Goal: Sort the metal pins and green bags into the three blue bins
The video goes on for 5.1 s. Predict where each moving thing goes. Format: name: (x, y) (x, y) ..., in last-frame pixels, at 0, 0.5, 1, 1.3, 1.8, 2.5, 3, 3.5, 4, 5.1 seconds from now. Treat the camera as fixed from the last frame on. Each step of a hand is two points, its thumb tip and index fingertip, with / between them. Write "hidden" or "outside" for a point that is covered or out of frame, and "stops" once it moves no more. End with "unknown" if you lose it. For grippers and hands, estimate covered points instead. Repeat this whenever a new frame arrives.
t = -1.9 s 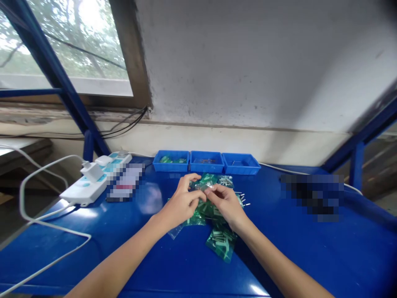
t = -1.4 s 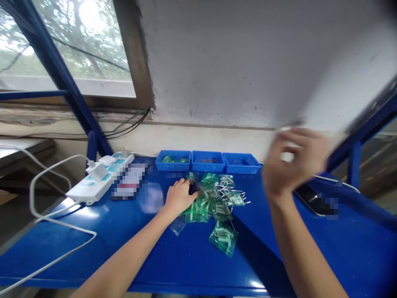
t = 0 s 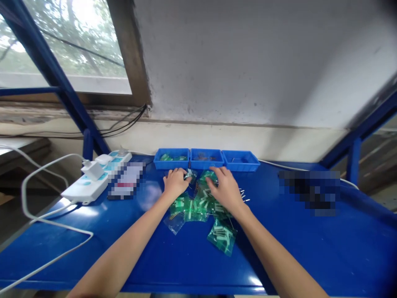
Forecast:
green bag of pins: (189, 175) (205, 174) (164, 133) (176, 158) hidden hidden hidden hidden hidden hidden
green bag of pins: (180, 207) (180, 207) (180, 207) (180, 204) (192, 185) (180, 153) (177, 158) hidden hidden hidden
green bag of pins: hidden hidden hidden hidden hidden hidden (201, 186) (196, 173) (230, 119) hidden
green bag of pins: (197, 211) (197, 211) (197, 211) (197, 211) (197, 211) (197, 211) (197, 211) (197, 211) (198, 207) (168, 138)
left hand: (191, 178)/(187, 175) (197, 181)/(203, 179) (168, 140)/(167, 131) (173, 169)/(173, 164) (188, 175)/(186, 196) (186, 158)/(184, 154) (195, 182)/(195, 188) (192, 176)/(195, 175) (203, 208)/(200, 196) (164, 145)/(165, 139)
right hand: (209, 177)/(208, 168) (210, 173)/(208, 176) (204, 183)/(198, 177) (182, 213)/(181, 194) (200, 186)/(194, 182) (204, 181)/(201, 179) (200, 197)/(201, 200) (199, 185)/(196, 186) (230, 133)/(225, 121) (204, 183)/(198, 177)

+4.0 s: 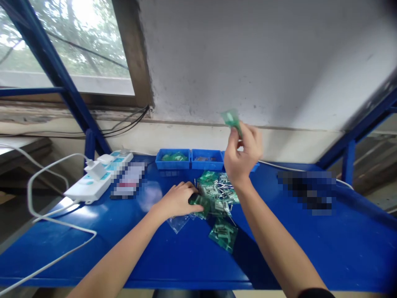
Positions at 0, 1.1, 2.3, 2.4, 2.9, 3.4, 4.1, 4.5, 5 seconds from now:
green bag of pins: (200, 205) (173, 138) hidden hidden hidden hidden hidden hidden hidden
green bag of pins: hidden hidden (202, 176) (204, 174) (200, 176) (162, 120) hidden hidden hidden
green bag of pins: hidden hidden hidden hidden hidden (208, 173) (206, 175) (178, 154) (176, 155)
left hand: (204, 207)/(201, 195) (168, 145)/(168, 139) unknown
right hand: (231, 134)/(227, 122) (206, 182)/(199, 176) (206, 183)/(206, 179) (206, 180)/(205, 182) (210, 180)/(203, 177) (221, 171)/(216, 170) (208, 178)/(205, 166) (204, 180)/(196, 176) (213, 197)/(209, 184)

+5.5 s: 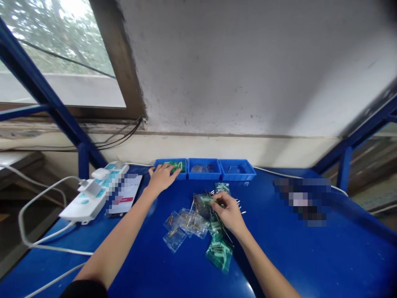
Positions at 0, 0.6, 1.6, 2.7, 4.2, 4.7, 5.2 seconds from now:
green bag of pins: (210, 202) (174, 169) hidden hidden hidden hidden hidden
green bag of pins: (222, 188) (222, 188) (220, 189) (177, 167) hidden hidden hidden
green bag of pins: hidden hidden (216, 225) (216, 225) (200, 201) (167, 162) hidden
left hand: (179, 169)/(176, 169) (168, 173)/(170, 166) (192, 199)/(193, 189) (176, 170)/(176, 163) (187, 195)/(192, 193) (167, 160)/(168, 160) (200, 231)/(204, 229)
right hand: (212, 201)/(212, 202) (208, 204)/(203, 199) (219, 185)/(226, 183) (198, 199)/(194, 196) (203, 204)/(201, 203) (212, 195)/(208, 188) (223, 208)/(216, 196)

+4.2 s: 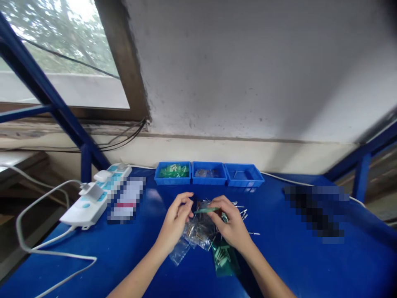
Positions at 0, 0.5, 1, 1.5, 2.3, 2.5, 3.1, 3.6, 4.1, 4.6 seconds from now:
green bag of pins: (205, 211) (171, 166) hidden hidden hidden hidden hidden hidden hidden hidden
green bag of pins: hidden hidden (229, 222) (233, 216) (163, 164) (160, 165) hidden hidden hidden hidden
green bag of pins: (225, 259) (225, 259) (225, 259) (225, 259) (225, 259) (225, 259) (225, 259) (214, 210) (206, 209) (178, 168)
left hand: (192, 203)/(197, 200) (171, 164)/(172, 164) (206, 245)/(210, 242) (218, 278)/(231, 290) (159, 165)/(160, 157) (158, 166)/(157, 159) (195, 210)/(199, 204) (208, 224)/(217, 222) (200, 213)/(208, 226) (173, 165)/(175, 161)
right hand: (209, 213)/(206, 213) (218, 203)/(213, 195) (229, 217)/(222, 204) (232, 209)/(230, 207) (218, 211)/(214, 208) (219, 209)/(216, 205) (226, 207)/(223, 200) (225, 202)/(217, 205) (212, 221)/(206, 211) (214, 219)/(208, 214)

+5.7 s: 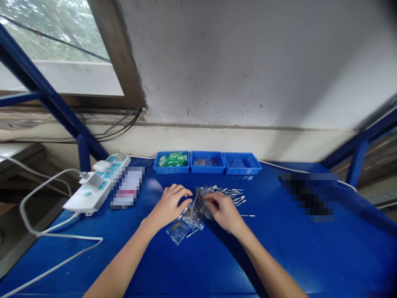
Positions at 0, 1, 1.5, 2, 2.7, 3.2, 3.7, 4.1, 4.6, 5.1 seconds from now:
small clear bag of pins: (205, 199) (272, 145) hidden hidden hidden hidden hidden hidden hidden hidden
small clear bag of pins: hidden hidden (195, 199) (257, 147) hidden hidden hidden hidden hidden hidden
small clear bag of pins: hidden hidden hidden hidden (197, 188) (205, 160) hidden hidden hidden hidden
small clear bag of pins: hidden hidden hidden hidden hidden (174, 211) (174, 211) (181, 199) (217, 177) hidden
left hand: (191, 198)/(192, 199) (189, 210)/(193, 199) (188, 195)/(192, 193) (190, 201)/(189, 190) (187, 196)/(192, 198) (177, 196)/(179, 202) (178, 203)/(179, 193) (180, 200)/(179, 199) (194, 204)/(197, 194) (196, 195)/(196, 196)
right hand: (209, 202)/(204, 200) (268, 151)/(271, 148) (200, 190)/(197, 200) (261, 157)/(268, 152) (201, 182)/(202, 187) (208, 172)/(209, 171) (240, 176)/(236, 174) (222, 182)/(225, 183) (225, 173)/(224, 174) (206, 180)/(205, 178)

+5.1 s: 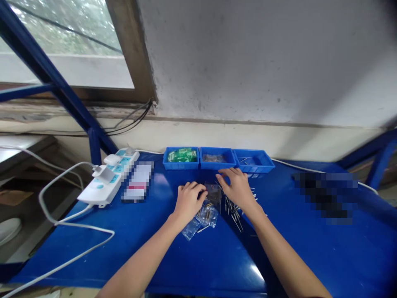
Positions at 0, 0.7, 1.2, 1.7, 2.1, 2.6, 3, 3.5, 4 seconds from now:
small clear bag of pins: (213, 194) (216, 189) (219, 156) hidden hidden hidden hidden hidden hidden
small clear bag of pins: hidden hidden hidden (241, 166) (236, 150) hidden hidden hidden hidden
small clear bag of pins: hidden hidden hidden hidden (212, 190) (211, 187) (340, 150) hidden hidden
small clear bag of pins: hidden hidden hidden hidden hidden hidden (212, 195) (210, 190) (250, 146)
left hand: (206, 191)/(207, 192) (212, 199)/(217, 196) (207, 193)/(208, 195) (213, 200)/(215, 186) (210, 196)/(211, 196) (206, 196)/(212, 192) (208, 200)/(204, 195) (202, 192)/(207, 191) (205, 194)/(207, 193)
right hand: (217, 176)/(216, 174) (224, 182)/(224, 185) (231, 168)/(230, 170) (245, 165)/(244, 170) (238, 156)/(239, 157) (215, 182)/(218, 189) (313, 151)/(306, 154) (213, 186)/(217, 199) (242, 154)/(245, 155)

